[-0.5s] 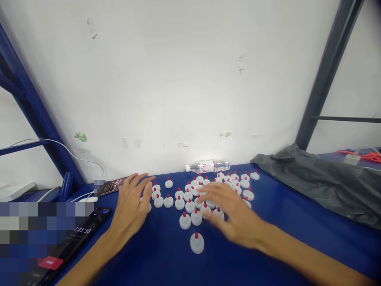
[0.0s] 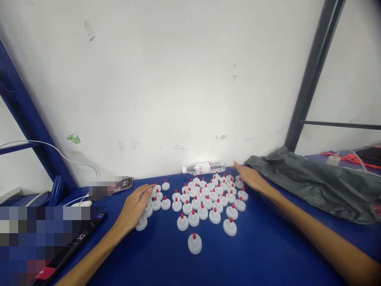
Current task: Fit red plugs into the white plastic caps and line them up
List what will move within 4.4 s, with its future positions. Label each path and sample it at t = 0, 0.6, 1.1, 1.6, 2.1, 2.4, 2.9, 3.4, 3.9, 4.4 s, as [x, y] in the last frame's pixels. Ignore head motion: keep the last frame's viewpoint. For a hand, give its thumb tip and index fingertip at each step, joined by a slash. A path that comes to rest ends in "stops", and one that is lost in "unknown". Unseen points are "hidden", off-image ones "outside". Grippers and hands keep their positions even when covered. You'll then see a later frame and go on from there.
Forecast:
bunch of white plastic caps with red plugs: [198, 203] [195, 208] [195, 211] [195, 212] [195, 212] [195, 212] [195, 212] [195, 212] [192, 211] [187, 194]
white plastic cap with red plug: hidden hidden hidden hidden [209, 184] [209, 184] [217, 179] [211, 189] [203, 204] [191, 224]
left hand: [150, 188]/[155, 185] [160, 186]/[165, 181] [164, 187]/[170, 181] [145, 182]/[153, 189] [148, 182]/[148, 202] [150, 183]/[149, 203] [151, 184]/[151, 204] [143, 188]/[148, 196] [136, 183]/[144, 193] [136, 183]/[144, 194]
right hand: [235, 162]/[231, 170] [210, 174]/[202, 178] [213, 172]/[201, 173] [224, 162]/[211, 173] [208, 172]/[207, 180] [209, 176]/[207, 181] [215, 177]/[215, 179] [208, 181]/[204, 179] outside/[115, 276] [187, 218]/[187, 224]

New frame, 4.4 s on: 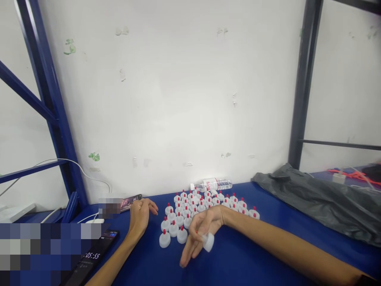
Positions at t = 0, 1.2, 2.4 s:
white plastic cap with red plug: [208, 241] [240, 248] [211, 257]
left hand: [150, 200]/[157, 211] [152, 200]/[149, 218] [200, 249]/[199, 249]
right hand: [203, 234]/[203, 241] [235, 247]/[232, 259] [205, 251]/[205, 261]

